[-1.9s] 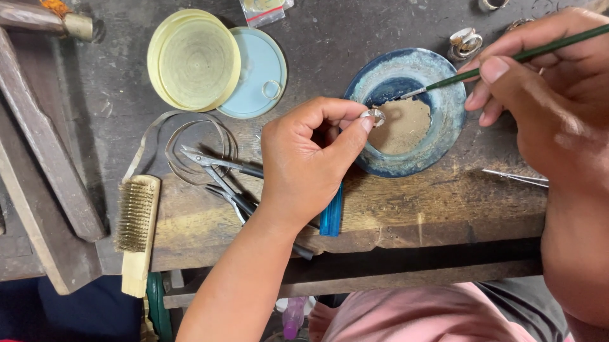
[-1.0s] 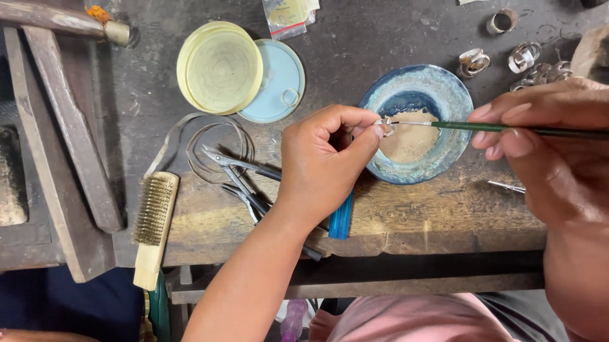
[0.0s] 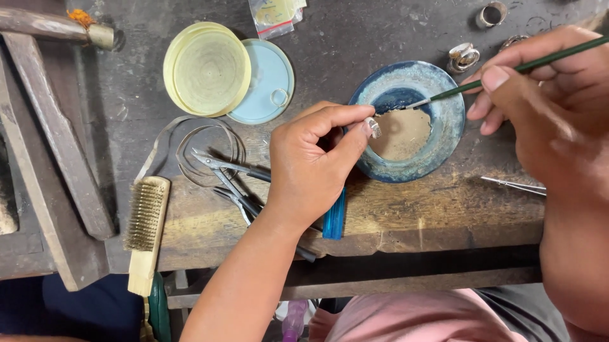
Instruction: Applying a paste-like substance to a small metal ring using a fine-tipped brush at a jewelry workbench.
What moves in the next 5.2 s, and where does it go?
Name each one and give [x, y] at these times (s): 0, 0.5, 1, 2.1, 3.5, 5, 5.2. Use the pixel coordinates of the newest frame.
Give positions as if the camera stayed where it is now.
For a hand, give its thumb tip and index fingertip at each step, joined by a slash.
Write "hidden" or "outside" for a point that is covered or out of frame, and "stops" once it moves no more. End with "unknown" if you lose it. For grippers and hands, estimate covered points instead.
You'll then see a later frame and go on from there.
green fine-tipped paintbrush: [514, 70] [509, 71] [505, 111] [498, 134] [497, 104] [508, 135] [515, 126]
left hand: [367, 126]/[374, 115] [366, 127]/[370, 116] [367, 127]/[374, 115] [367, 128]/[375, 118] [366, 126]/[371, 117] [368, 127]/[368, 132] [370, 126]/[370, 124]
right hand: [492, 66]/[480, 71] [486, 68]/[477, 66] [516, 108]/[493, 103] [497, 141]/[485, 121] [514, 91]/[485, 100] [508, 139]/[503, 120] [532, 125]/[520, 107]

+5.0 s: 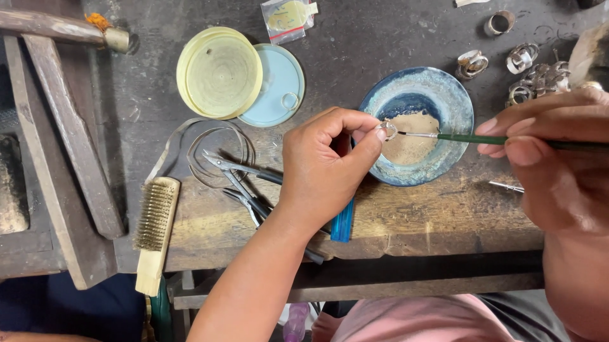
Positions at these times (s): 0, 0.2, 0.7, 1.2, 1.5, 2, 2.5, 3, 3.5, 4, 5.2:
green fine-tipped paintbrush: [519, 142] [527, 132] [540, 126] [508, 145] [476, 142] [513, 125] outside outside outside [608, 135] [597, 192]
small silver ring: [387, 130] [390, 130] [394, 124] [398, 131] [405, 137] [435, 121] [511, 130] [574, 137] outside stops
left hand: [380, 132]/[379, 137] [381, 131]/[382, 129] [385, 136]/[388, 126] [394, 141]/[394, 126] [399, 145]/[402, 133] [396, 143]/[393, 108] [393, 134]/[391, 109] [394, 135]/[391, 113] [399, 135]/[398, 113] [396, 133]/[370, 178] [388, 130]/[386, 100]
right hand: [519, 145]/[514, 126] [544, 131]/[531, 114] [500, 113]/[488, 101] [469, 126]/[444, 113] [426, 142]/[424, 121] [479, 120]/[472, 117] outside outside outside [539, 127]/[494, 80] [483, 154]/[485, 153]

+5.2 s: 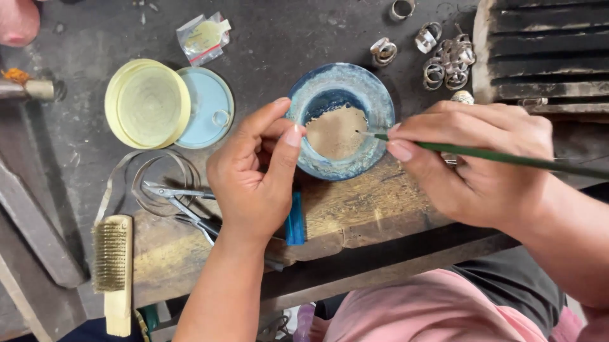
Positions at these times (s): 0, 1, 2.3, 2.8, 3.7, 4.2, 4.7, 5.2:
green fine-tipped paintbrush: [485, 155] [483, 221] [463, 150] [413, 145] [413, 154] [415, 154] [420, 143] [412, 152]
small silver ring: hidden hidden [354, 134] [356, 143] [360, 145] [363, 146] [364, 139] [362, 148]
left hand: [293, 129]/[285, 102] [448, 93]/[449, 97] [367, 149]/[356, 138] [349, 150]/[349, 137] [357, 152]/[354, 137] [355, 152]/[353, 144] [354, 145]/[351, 131] [355, 149]/[353, 139]
right hand: [385, 137]/[388, 135] [482, 274]/[467, 233] [435, 155]/[420, 138] [375, 141]/[370, 122] [378, 140]/[368, 130] [378, 147]/[371, 128] [385, 138]/[379, 121] [376, 149]/[372, 134]

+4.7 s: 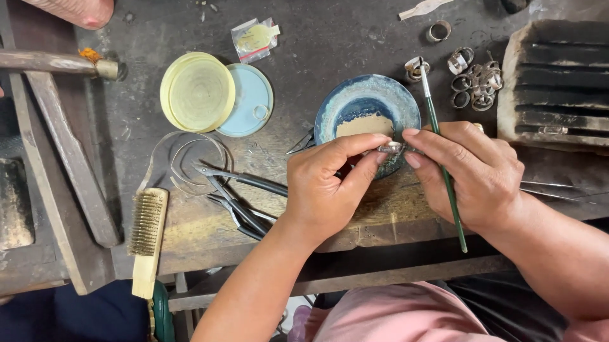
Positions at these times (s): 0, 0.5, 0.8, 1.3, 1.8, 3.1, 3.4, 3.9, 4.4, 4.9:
green fine-tipped paintbrush: [443, 157] [434, 164] [440, 164] [439, 162] [444, 166] [450, 164] [451, 144] [489, 130] [497, 141] [507, 155]
small silver ring: [392, 147] [389, 155] [393, 157] [395, 157] [397, 156] [399, 152] [382, 143] [356, 122] [359, 123] [360, 118]
left hand: [383, 152]/[382, 139] [383, 156]/[383, 147] [386, 159]/[385, 152] [393, 163]/[388, 157] [394, 163]/[389, 153] [396, 154]/[399, 145] [379, 146]/[378, 138] [352, 130]/[349, 124] [354, 130]/[352, 124] [358, 127]/[357, 119]
right hand: [411, 149]/[407, 133] [402, 158]/[399, 145] [410, 153]/[402, 145] [408, 147]/[400, 142] [411, 150]/[404, 143] [411, 153]/[407, 148] [423, 139]/[414, 123] [456, 131]/[461, 131] [541, 153]/[532, 154] [436, 120]/[436, 118]

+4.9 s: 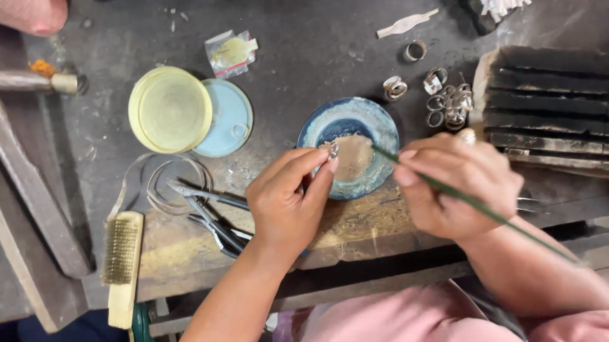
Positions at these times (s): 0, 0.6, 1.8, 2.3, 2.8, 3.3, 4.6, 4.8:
green fine-tipped paintbrush: [466, 199] [448, 201] [431, 125] [460, 133] [505, 146] [471, 135] [441, 97] [441, 98]
right hand: [404, 163]/[404, 157] [397, 171]/[400, 162] [398, 125]/[404, 138] [422, 148]/[419, 159] [418, 133]/[414, 133] [418, 133]/[410, 126] [407, 92]/[418, 103] [407, 91]/[417, 104]

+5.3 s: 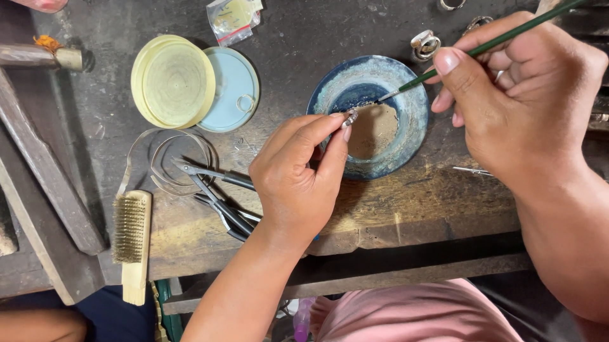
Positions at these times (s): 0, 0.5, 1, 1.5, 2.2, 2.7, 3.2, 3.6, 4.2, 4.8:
green fine-tipped paintbrush: [483, 48] [496, 47] [481, 120] [476, 119] [477, 128] [477, 130] [476, 128] [475, 129] [476, 130] [479, 53]
right hand: [438, 44]/[451, 57] [452, 40]/[462, 64] [455, 119]/[466, 108] [437, 114]/[437, 115] [435, 122]/[443, 116] [439, 127]/[448, 115] [439, 126]/[446, 114] [440, 125]/[446, 117] [438, 126]/[447, 116] [449, 45]/[457, 54]

